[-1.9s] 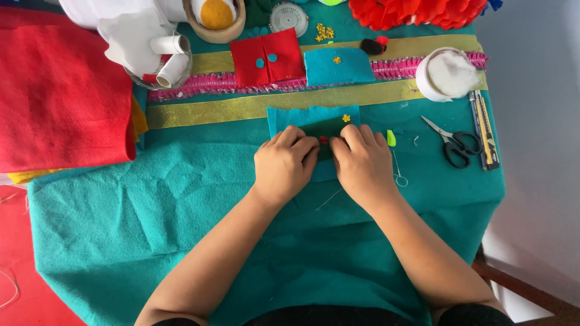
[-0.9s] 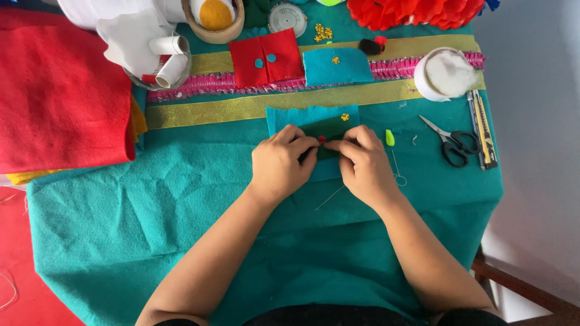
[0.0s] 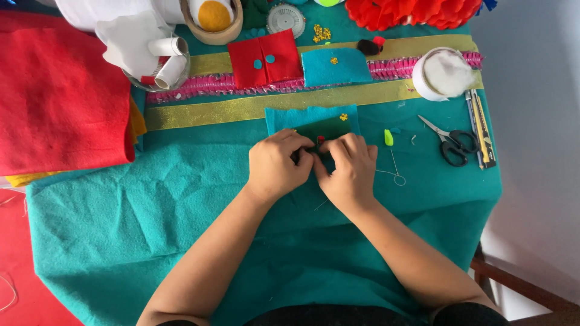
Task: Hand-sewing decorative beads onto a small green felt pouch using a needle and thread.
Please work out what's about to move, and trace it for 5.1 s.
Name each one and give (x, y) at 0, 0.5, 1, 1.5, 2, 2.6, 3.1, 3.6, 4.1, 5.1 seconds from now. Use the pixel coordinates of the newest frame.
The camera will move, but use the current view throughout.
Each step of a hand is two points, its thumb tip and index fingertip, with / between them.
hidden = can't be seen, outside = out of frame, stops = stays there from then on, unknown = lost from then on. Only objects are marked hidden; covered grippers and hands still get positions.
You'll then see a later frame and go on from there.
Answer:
left hand: (301, 148)/(310, 145) (308, 137)/(318, 135) (309, 141)/(318, 138) (315, 142)/(317, 139) (317, 140)/(315, 139) (309, 139)/(318, 138) (302, 143)/(317, 139) (301, 143)/(318, 139) (303, 143)/(318, 138) (316, 140)/(316, 135)
right hand: (313, 154)/(323, 152) (322, 164)/(316, 158) (328, 165)/(322, 152) (336, 159)/(334, 148) (323, 147)/(332, 146) (325, 162)/(317, 152) (330, 162)/(317, 149) (329, 161)/(317, 149) (331, 162)/(321, 151) (338, 157)/(328, 147)

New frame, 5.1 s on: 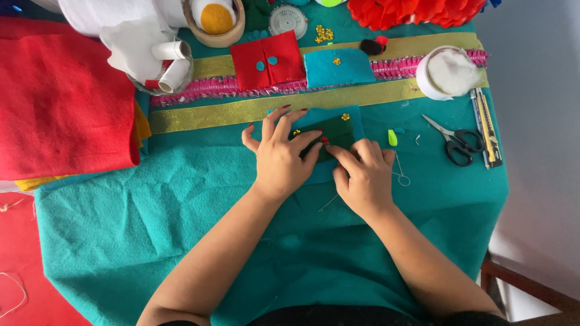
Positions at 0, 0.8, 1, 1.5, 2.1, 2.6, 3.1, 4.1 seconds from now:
left hand: (319, 142)/(318, 136) (320, 142)/(310, 116) (316, 142)/(308, 116) (316, 141)/(314, 128) (320, 139)/(319, 142) (319, 140)/(319, 142) (314, 143)/(317, 134) (302, 130)/(308, 129)
right hand: (341, 158)/(330, 149) (345, 160)/(329, 148) (346, 157)/(332, 145) (348, 155)/(333, 141) (344, 158)/(332, 146) (347, 157)/(331, 144) (353, 152)/(337, 140) (340, 143)/(338, 138)

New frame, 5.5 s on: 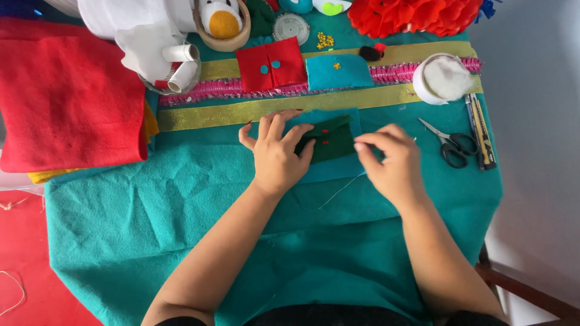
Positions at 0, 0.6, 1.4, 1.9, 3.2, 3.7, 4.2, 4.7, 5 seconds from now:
left hand: (312, 137)/(309, 127) (299, 140)/(303, 136) (319, 143)/(317, 143) (312, 144)/(310, 144) (305, 149)/(310, 133) (305, 146)/(307, 143) (307, 146)/(308, 143) (296, 146)/(303, 138) (292, 137)/(283, 155)
right hand: (359, 143)/(356, 138) (430, 112)/(434, 129) (496, 235)/(503, 241) outside (324, 143)/(324, 147) (337, 142)/(327, 151) (351, 136)/(328, 131) (347, 139)/(330, 139) (351, 126)/(356, 134)

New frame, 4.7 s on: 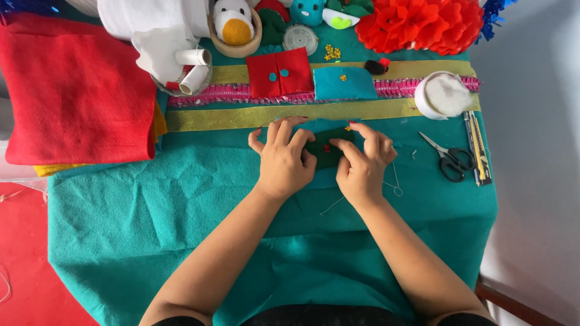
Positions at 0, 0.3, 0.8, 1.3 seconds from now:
left hand: (300, 151)/(309, 144) (298, 142)/(288, 160) (303, 142)/(295, 156) (306, 146)/(293, 153)
right hand: (351, 147)/(334, 146) (354, 135)/(358, 143) stops

